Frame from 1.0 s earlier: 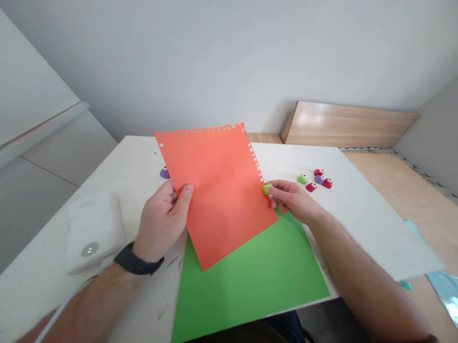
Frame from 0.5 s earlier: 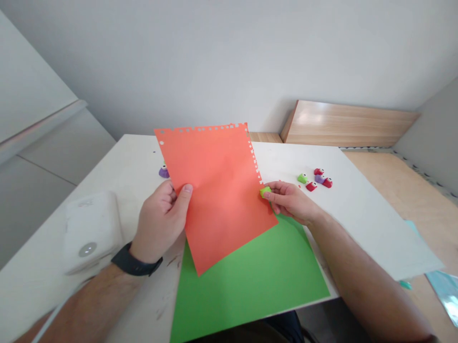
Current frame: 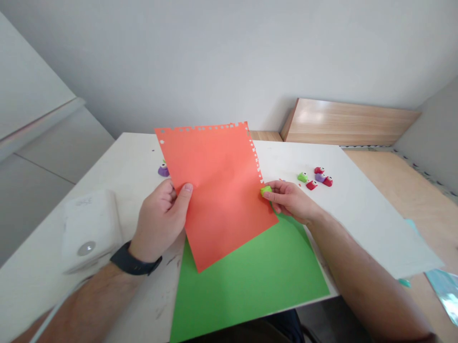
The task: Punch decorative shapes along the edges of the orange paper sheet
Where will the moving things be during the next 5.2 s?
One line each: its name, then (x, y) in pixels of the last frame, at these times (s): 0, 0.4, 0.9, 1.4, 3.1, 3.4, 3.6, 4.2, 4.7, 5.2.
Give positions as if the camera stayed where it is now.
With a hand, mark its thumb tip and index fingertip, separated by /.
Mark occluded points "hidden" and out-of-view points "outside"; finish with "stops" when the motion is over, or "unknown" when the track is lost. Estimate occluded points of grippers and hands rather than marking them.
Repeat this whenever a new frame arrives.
orange paper sheet: (217, 187) (218, 188) (218, 188) (218, 187) (218, 189) (218, 189) (218, 189) (224, 198) (232, 225) (226, 235)
green craft punch: (266, 191) (267, 192) (267, 191) (268, 187) (290, 170) (298, 175) (300, 188) (297, 193) stops
green craft punch: hidden hidden hidden hidden hidden hidden hidden hidden (168, 161) (178, 162)
left hand: (192, 188)/(192, 188) (194, 189)/(194, 187) (194, 189)/(194, 191) (194, 188)/(193, 191) (193, 189)/(193, 190) (193, 189)/(193, 189) (194, 188)/(192, 192) (196, 191)/(195, 197) (204, 200)/(199, 211) (202, 201)/(196, 211)
right hand: (263, 194)/(262, 194) (263, 195)/(262, 195) (263, 194)/(263, 192) (265, 190)/(264, 187) (285, 174)/(290, 167) (292, 176)/(296, 168) (298, 193)/(296, 189) (300, 181)/(299, 182) (221, 174)/(217, 165) (181, 162)/(182, 157)

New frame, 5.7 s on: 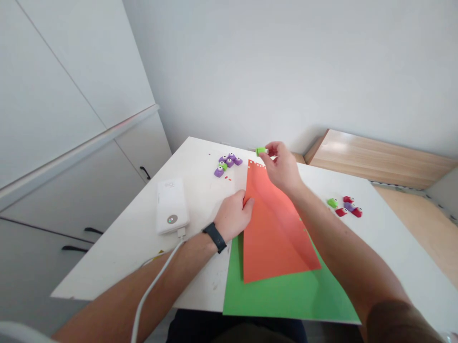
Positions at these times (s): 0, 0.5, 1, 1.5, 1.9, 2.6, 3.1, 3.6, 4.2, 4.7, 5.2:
orange paper sheet: (273, 224) (272, 206) (269, 199) (268, 193) stops
green craft punch: (261, 151) (314, 195) (312, 198) (309, 203) (304, 209) (306, 202) (309, 202) (307, 203) (309, 203) (306, 205) (305, 207)
left hand: (253, 198)/(247, 207) (253, 193)/(250, 200) (252, 190)/(248, 192) (252, 187)/(247, 192) (253, 187)/(249, 189) stops
right hand: (263, 153)/(266, 149) (309, 197)/(316, 195) (310, 200)/(304, 193) (307, 202)/(303, 199) (307, 202)/(301, 200) (302, 206)/(302, 202) (307, 202)/(302, 198) (307, 204)/(301, 200) (307, 202)/(301, 199) (305, 206)/(298, 204) (301, 212)/(296, 207)

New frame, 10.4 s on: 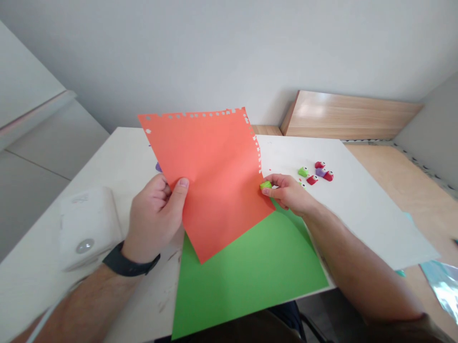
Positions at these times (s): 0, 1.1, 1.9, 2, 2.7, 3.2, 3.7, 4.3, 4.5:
green craft punch: (266, 187) (268, 182) (287, 164) (286, 165) (280, 171) (282, 168) (282, 167) (280, 172) (280, 172)
right hand: (260, 191)/(262, 189) (265, 184)/(263, 184) (281, 173)/(283, 159) (281, 174)/(283, 160) (278, 179)/(278, 167) (277, 172)/(280, 163) (286, 163)/(280, 168) (286, 160)/(278, 177) (286, 159)/(279, 179)

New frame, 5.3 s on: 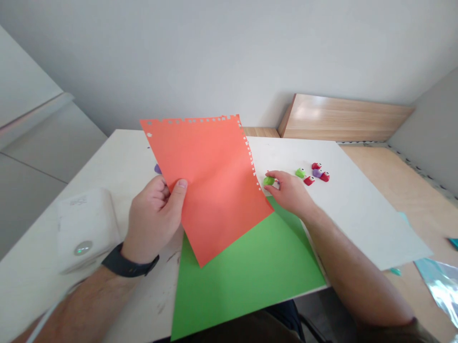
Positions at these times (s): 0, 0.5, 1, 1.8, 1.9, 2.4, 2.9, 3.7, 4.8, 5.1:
orange paper sheet: (210, 180) (212, 182) (216, 189) (221, 198) (220, 199) (221, 199) (221, 200) stops
green craft punch: hidden hidden (296, 188) (296, 188) (296, 188) (298, 187) (302, 181) (301, 174) (309, 164) (309, 163)
green craft punch: (269, 181) (279, 171) (301, 159) (315, 193) (315, 192) (312, 191) hidden hidden hidden hidden
purple craft punch: (282, 182) (282, 182) (282, 182) (282, 182) (282, 182) (282, 182) (282, 182) (293, 174) (300, 162) (300, 162)
left hand: (186, 184)/(184, 189) (187, 184)/(186, 187) (190, 185)/(192, 185) (194, 189)/(194, 192) stops
right hand: (268, 185)/(267, 175) (274, 174)/(275, 166) (296, 160)/(300, 155) (318, 187)/(316, 189) (319, 186)/(319, 187) (299, 186)/(301, 183) (305, 177)/(309, 173) (295, 171)/(297, 169) (301, 164)/(312, 157) (301, 162)/(307, 155)

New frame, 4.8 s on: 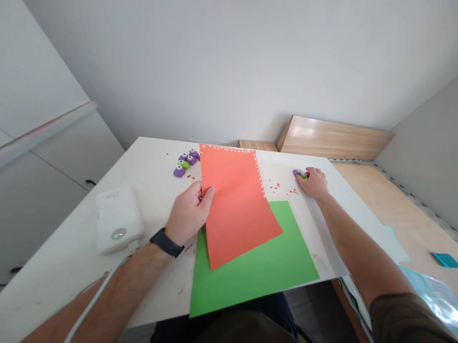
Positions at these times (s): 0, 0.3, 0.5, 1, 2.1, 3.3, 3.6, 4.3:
orange paper sheet: (235, 201) (235, 201) (235, 201) (235, 201) (240, 228) (241, 230) (242, 224) (238, 203)
purple craft punch: (197, 155) (197, 155) (197, 155) (197, 155) (197, 155) (211, 159) (223, 138) (281, 178)
left hand: (214, 190)/(213, 195) (214, 190)/(213, 195) (214, 190)/(212, 196) (214, 191)/(211, 198) (219, 198)/(212, 208) (221, 200)/(213, 209) (220, 199)/(212, 208) (216, 191)/(212, 198)
right hand: (298, 175)/(307, 169) (298, 173)/(302, 168) (298, 174)/(303, 167) (298, 177)/(309, 169) (202, 158)/(202, 149) (217, 163)/(215, 158) (228, 145)/(228, 137) (279, 180)/(277, 181)

